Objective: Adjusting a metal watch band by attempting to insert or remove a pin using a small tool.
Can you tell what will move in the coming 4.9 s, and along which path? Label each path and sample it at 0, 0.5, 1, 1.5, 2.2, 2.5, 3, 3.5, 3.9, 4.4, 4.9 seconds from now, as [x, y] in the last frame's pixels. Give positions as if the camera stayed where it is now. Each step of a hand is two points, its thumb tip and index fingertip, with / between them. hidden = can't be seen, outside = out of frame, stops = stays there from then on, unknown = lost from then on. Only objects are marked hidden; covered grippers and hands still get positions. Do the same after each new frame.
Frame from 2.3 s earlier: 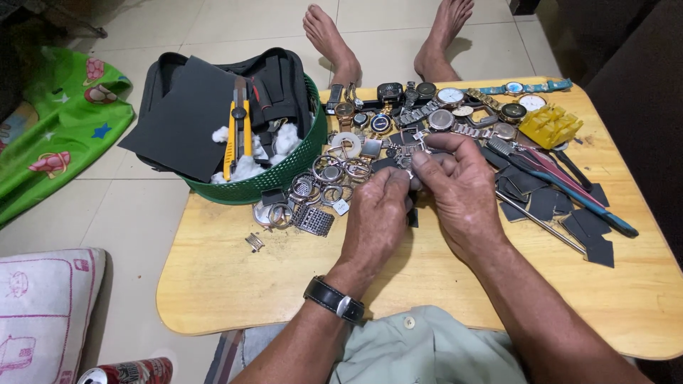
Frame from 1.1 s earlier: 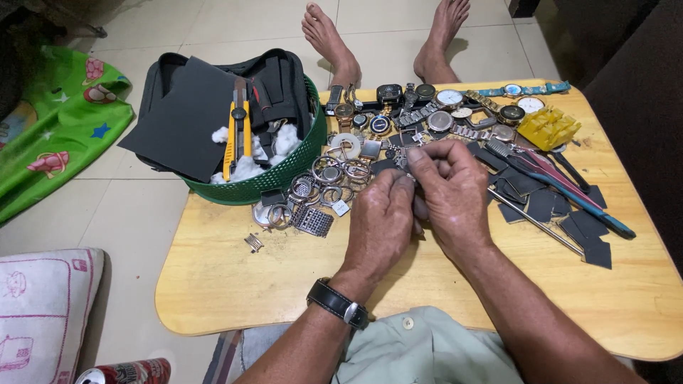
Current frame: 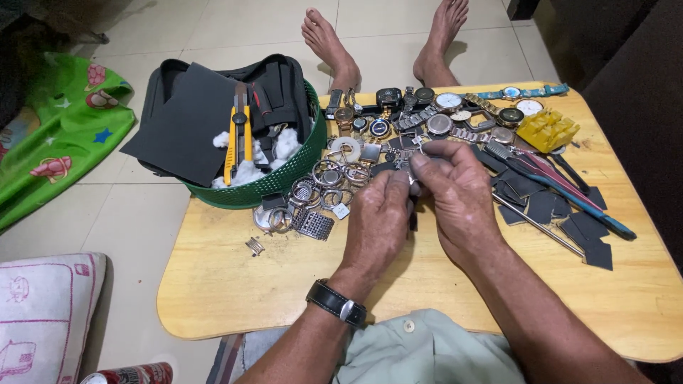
left hand: [398, 173]/[417, 190] [399, 172]/[419, 194] [400, 180]/[412, 196] [414, 195]/[424, 189] [404, 192]/[416, 190] [402, 193]/[413, 191] [403, 192]/[414, 189] [408, 193]/[416, 193] [407, 193]/[416, 193] [410, 192]/[418, 192] [402, 185]/[412, 184]

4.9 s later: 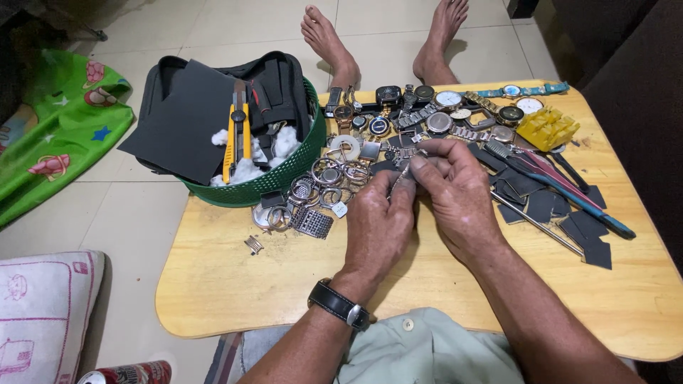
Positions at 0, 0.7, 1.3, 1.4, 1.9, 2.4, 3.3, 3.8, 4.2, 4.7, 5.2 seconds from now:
silver metal watch band: [404, 175] [410, 179] [412, 181] [417, 179] [404, 173] [414, 184] [412, 178] [407, 188] stops
left hand: [401, 182]/[412, 182] [391, 169]/[411, 190] [390, 170]/[410, 185] [399, 171]/[417, 187] [383, 166]/[403, 181] [407, 191]/[425, 185] [410, 185]/[425, 183] [413, 193]/[419, 194] [405, 191]/[413, 192] [414, 190]/[421, 192] [414, 191]/[418, 192]
right hand: [410, 158]/[418, 142] [409, 159]/[418, 148] [409, 162]/[419, 139] [420, 154]/[426, 143] [397, 160]/[401, 147] [414, 155]/[418, 142] [420, 149]/[425, 147] [409, 158]/[422, 144] stops

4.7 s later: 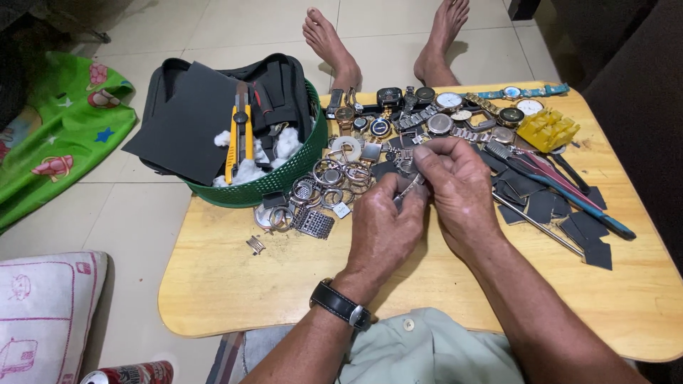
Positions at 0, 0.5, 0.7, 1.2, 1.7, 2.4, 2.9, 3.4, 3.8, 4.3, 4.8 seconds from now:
right hand: [418, 150]/[424, 144] [414, 156]/[420, 141] [410, 158]/[419, 143] [417, 152]/[424, 141] [415, 160]/[421, 147] [418, 154]/[426, 144] [414, 154]/[427, 138] [402, 162]/[420, 136] [407, 165]/[432, 134] [411, 165]/[428, 135] [415, 165]/[430, 137]

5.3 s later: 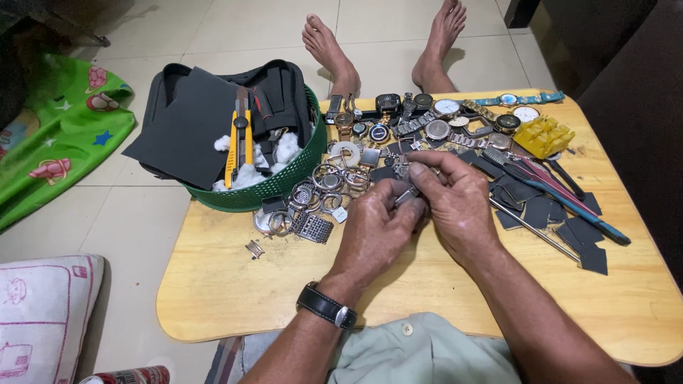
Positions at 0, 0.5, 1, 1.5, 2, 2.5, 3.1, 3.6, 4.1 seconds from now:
silver metal watch band: [408, 194] [400, 188] [411, 190] [407, 186] [412, 187] [414, 188] [392, 189] [407, 192] [403, 189]
small dark sandpaper piece: [413, 179] [416, 176] [419, 173] [423, 173] [431, 162] [430, 162] [397, 181] [407, 177] [411, 181]
left hand: [418, 203]/[418, 194] [409, 197]/[415, 187] [410, 199]/[416, 190] [406, 196]/[413, 188] [407, 197]/[414, 188] [404, 196]/[412, 189] [398, 193]/[411, 183] [409, 200]/[418, 193] [411, 196]/[419, 188]
right hand: [415, 167]/[413, 150] [404, 178]/[409, 155] [424, 159]/[436, 143] [424, 161]/[437, 144] [435, 151]/[446, 143] [437, 150]/[447, 145] [399, 167]/[405, 157] [415, 160]/[428, 151] [414, 164]/[417, 148]

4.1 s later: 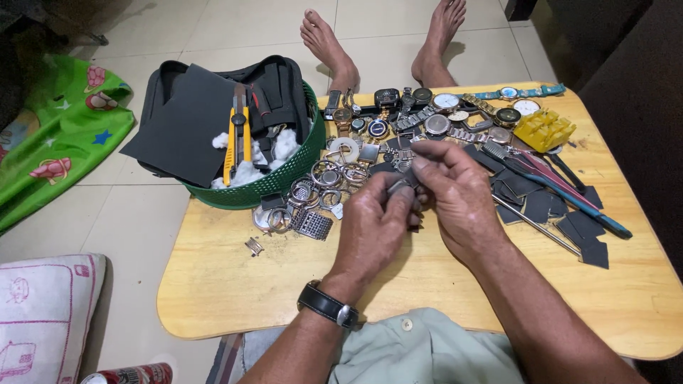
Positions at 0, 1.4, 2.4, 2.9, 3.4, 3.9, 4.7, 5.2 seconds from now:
small dark sandpaper piece: [410, 177] [413, 172] [423, 164] [418, 167] [414, 168] [417, 169] [404, 175] [405, 173]
right hand: [413, 159]/[415, 143] [415, 155]/[424, 141] [431, 149]/[432, 142] [422, 157]/[424, 142] [419, 158]/[419, 149] [420, 155]/[421, 146] [404, 165]/[412, 155] [409, 164]/[417, 156]

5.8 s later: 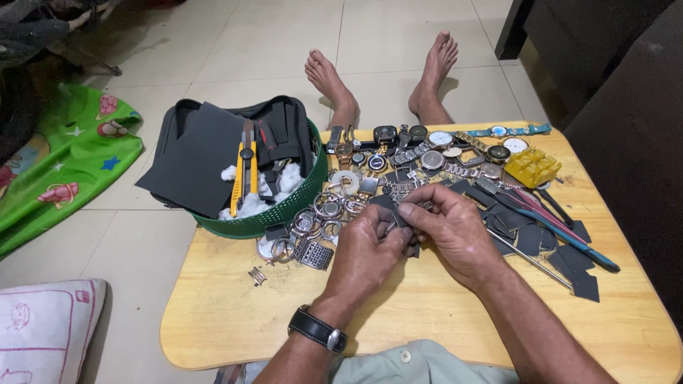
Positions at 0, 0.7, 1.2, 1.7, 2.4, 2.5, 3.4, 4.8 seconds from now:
left hand: [402, 230]/[401, 220] [408, 234]/[411, 225] [391, 216]/[408, 222] [395, 217]/[404, 223] [395, 216]/[401, 219] [391, 215]/[399, 218] [393, 218]/[401, 219] [383, 213]/[397, 219]
right hand: [401, 209]/[404, 199] [404, 209]/[408, 192] [401, 208]/[402, 196] [400, 212]/[398, 202] [396, 210]/[390, 201] [398, 208]/[397, 200] [400, 206]/[406, 192] [398, 211]/[393, 199]

